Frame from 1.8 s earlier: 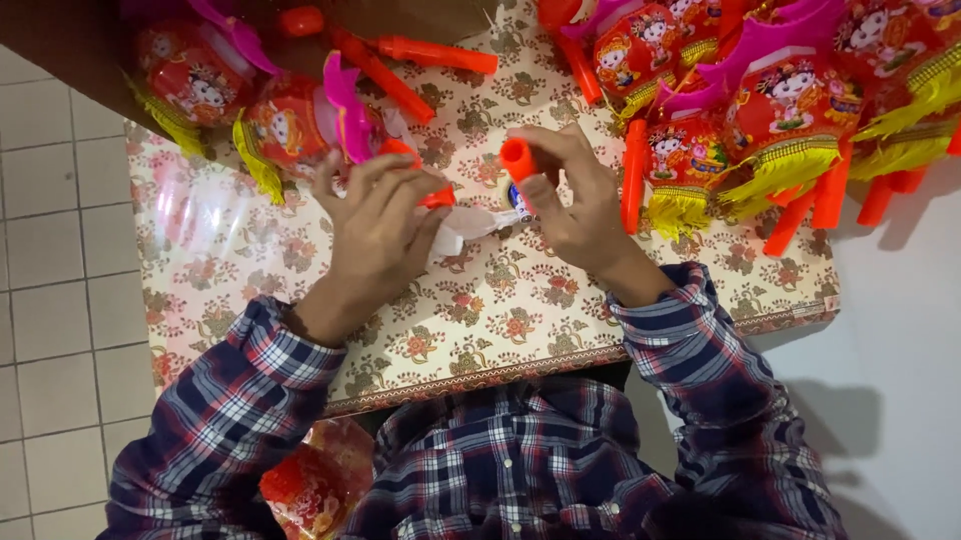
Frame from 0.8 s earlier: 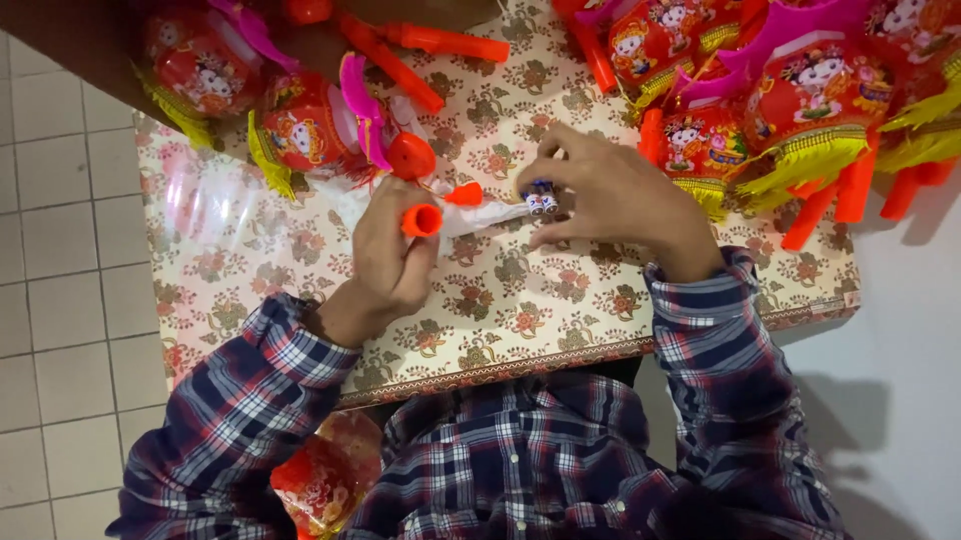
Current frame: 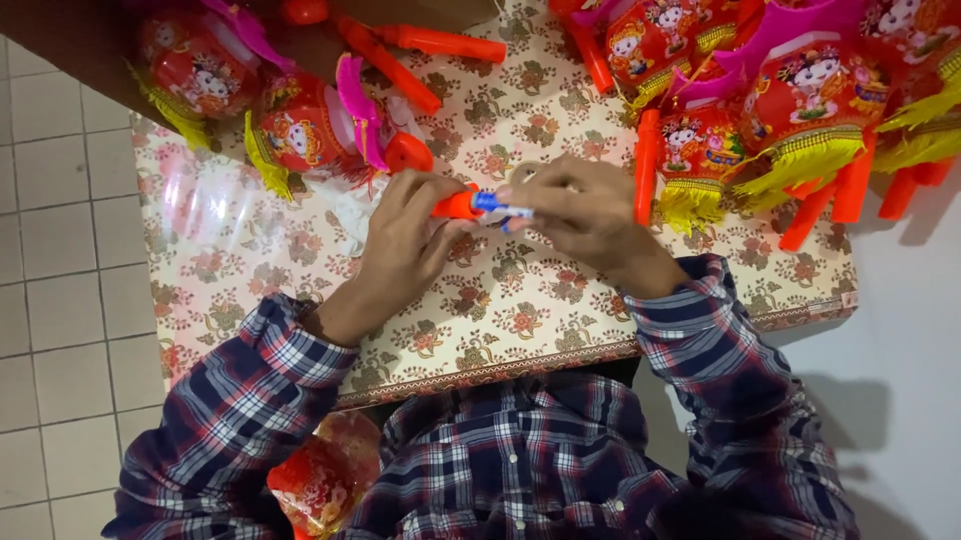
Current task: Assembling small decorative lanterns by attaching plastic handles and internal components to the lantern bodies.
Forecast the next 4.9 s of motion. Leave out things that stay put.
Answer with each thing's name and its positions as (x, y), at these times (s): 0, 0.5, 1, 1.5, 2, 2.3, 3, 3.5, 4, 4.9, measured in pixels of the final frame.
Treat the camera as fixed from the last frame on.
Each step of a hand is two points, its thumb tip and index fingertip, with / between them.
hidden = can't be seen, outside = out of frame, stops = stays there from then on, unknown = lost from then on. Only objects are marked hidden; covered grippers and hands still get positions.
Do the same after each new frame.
orange plastic handle tube: (447, 206) (457, 211) (457, 210) (459, 217) (466, 259) (540, 157) (494, 190) (500, 181) (515, 181) (502, 175)
small orange handle cap: (468, 191) (468, 191) (468, 191) (468, 191) (468, 191) (470, 194) (437, 189) (440, 189) (445, 193) (424, 180)
blue and white battery: (518, 224) (536, 192) (553, 163) (502, 215) (489, 252) (600, 110) (471, 181) hidden hidden hidden
left hand: (470, 214)/(464, 191) (476, 222)/(474, 197) (472, 220)/(477, 193) (480, 229)/(479, 198) (465, 273)/(484, 222) (463, 203)/(459, 150) (447, 199)/(439, 157) (447, 201)/(447, 175) (456, 201)/(455, 181) (436, 191)/(433, 166)
right hand: (513, 220)/(506, 193) (485, 242)/(480, 192) (562, 179)/(595, 171) (496, 234)/(513, 224) (466, 256)/(469, 207) (517, 191)/(523, 155) (512, 201)/(487, 196) (515, 187)/(505, 170) (539, 164)/(529, 150) (506, 175)/(511, 163)

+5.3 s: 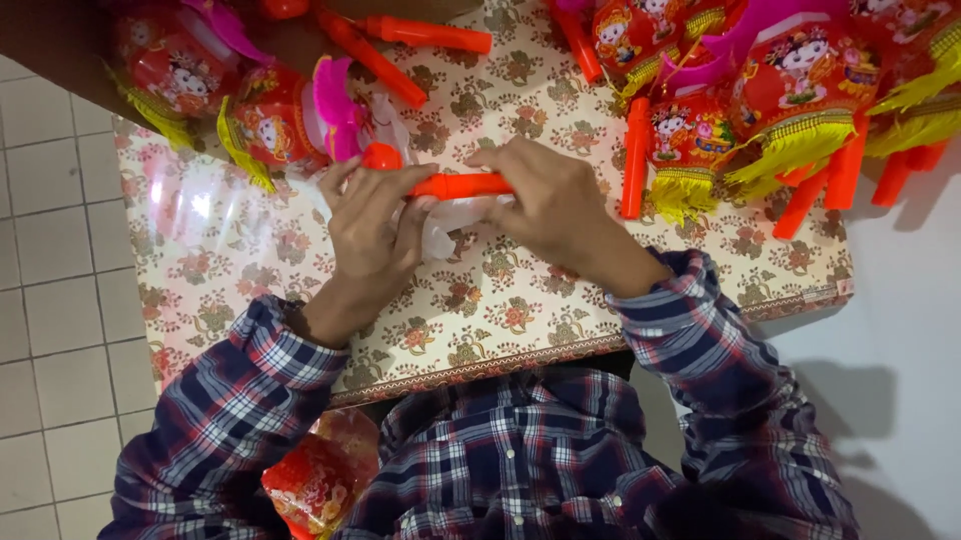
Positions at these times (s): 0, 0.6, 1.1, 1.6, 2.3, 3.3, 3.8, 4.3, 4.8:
orange plastic handle tube: (488, 185) (485, 205) (481, 226) (515, 169) (527, 168) (521, 187) (519, 186) (518, 187) (524, 181)
small orange handle cap: (425, 186) (441, 201) (439, 215) (465, 126) (523, 93) (515, 128) (514, 126) (513, 124) (505, 109)
red lantern with pink roof and yellow fringe: (287, 117) (287, 117) (287, 117) (318, 159) (435, 177) (430, 185) (428, 184) (428, 186) (373, 108)
left hand: (436, 194)/(436, 165) (449, 208)/(452, 187) (397, 184)/(391, 159) (360, 203)/(320, 73) (385, 139)/(437, 117) (381, 136)/(425, 110) (377, 132)/(425, 114) (377, 137)/(425, 121) (413, 141)/(356, 69)
right hand: (474, 192)/(483, 173) (470, 218)/(467, 195) (475, 216)/(470, 244) (518, 145)/(486, 166) (529, 175)/(513, 130) (528, 171)/(502, 158) (535, 176)/(496, 155) (535, 168)/(494, 155) (523, 163)/(498, 137)

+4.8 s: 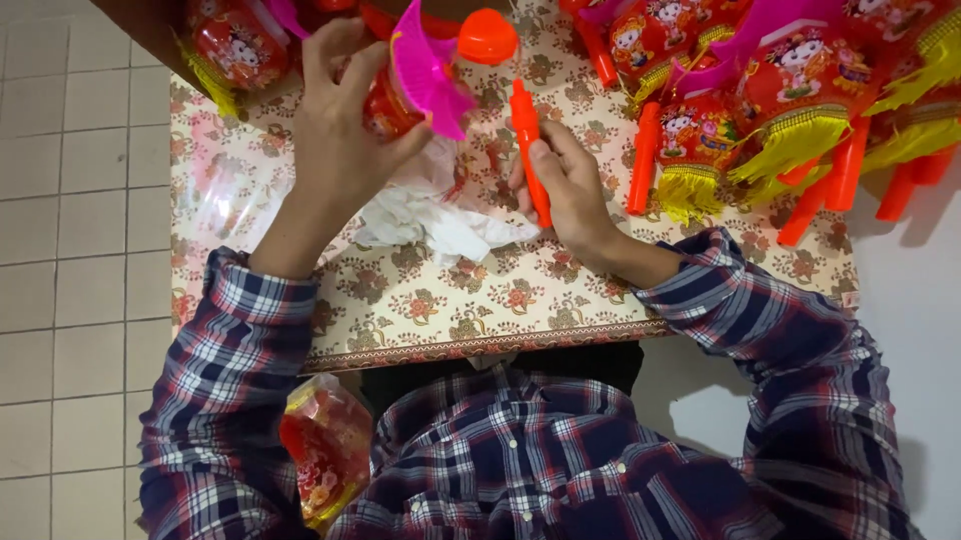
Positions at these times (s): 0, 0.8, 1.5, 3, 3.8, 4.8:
orange plastic handle tube: (535, 166) (506, 192) (505, 183) (502, 187) (511, 179) (465, 157)
small orange handle cap: (521, 98) (491, 140) (467, 175) (476, 180) hidden (473, 192)
red lantern with pink roof and yellow fringe: (402, 87) (383, 83) stops
left hand: (435, 123)/(391, 50) (485, 189)/(494, 150) (479, 160)/(480, 155) (493, 186)/(477, 164) (517, 213)/(499, 157) (472, 135)/(481, 140)
right hand: (534, 148)/(513, 126) (508, 183)/(507, 210) (505, 185)/(489, 150) (501, 191)/(493, 166) (519, 180)/(527, 149) (511, 182)/(504, 135)

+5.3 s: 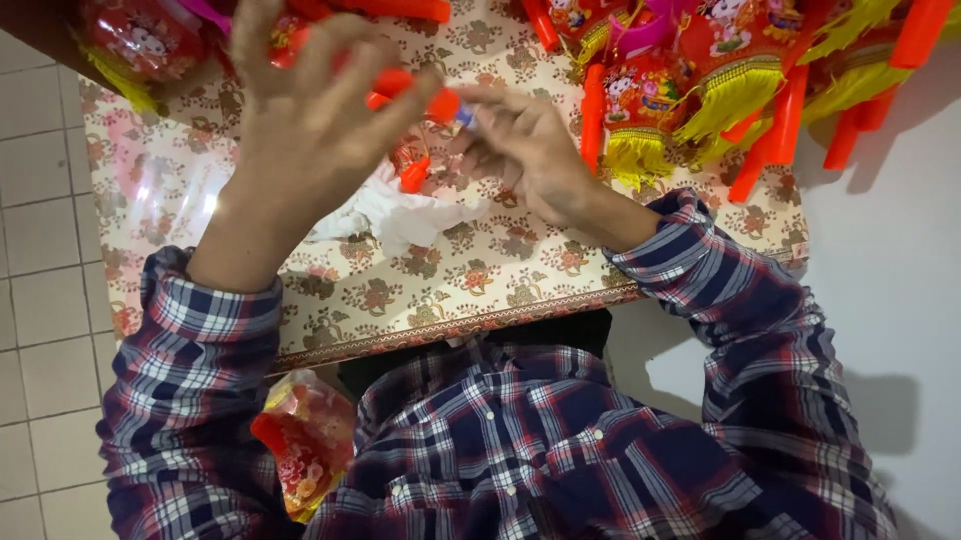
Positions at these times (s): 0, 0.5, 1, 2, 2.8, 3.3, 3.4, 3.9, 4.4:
orange plastic handle tube: (408, 91) (395, 133) (395, 140) (494, 103) (496, 133) (482, 131) (482, 132) (482, 157) (479, 158)
small orange handle cap: (414, 175) (414, 175) (413, 171) (411, 163) (418, 145) (411, 136) (410, 136) (416, 145) (414, 152)
blue and white battery: (466, 116) (509, 131) (482, 144) (472, 136) hidden hidden hidden hidden hidden
blue and white battery: (459, 145) (465, 137) (441, 122) stops
left hand: (403, 86)/(423, 77) (396, 146)/(392, 120) (393, 147)/(394, 122) (403, 179)/(433, 174) (430, 162)/(420, 117) (413, 145)/(418, 116) (417, 144)/(421, 114) (429, 154)/(425, 127) (424, 159)/(416, 121)
right hand: (482, 118)/(459, 94) (496, 132)/(492, 133) (476, 153)/(470, 141) (505, 95)/(490, 99) (493, 147)/(490, 115) (484, 134)/(473, 123) (485, 133)/(475, 120) (459, 173)/(469, 127) (466, 158)/(461, 138)

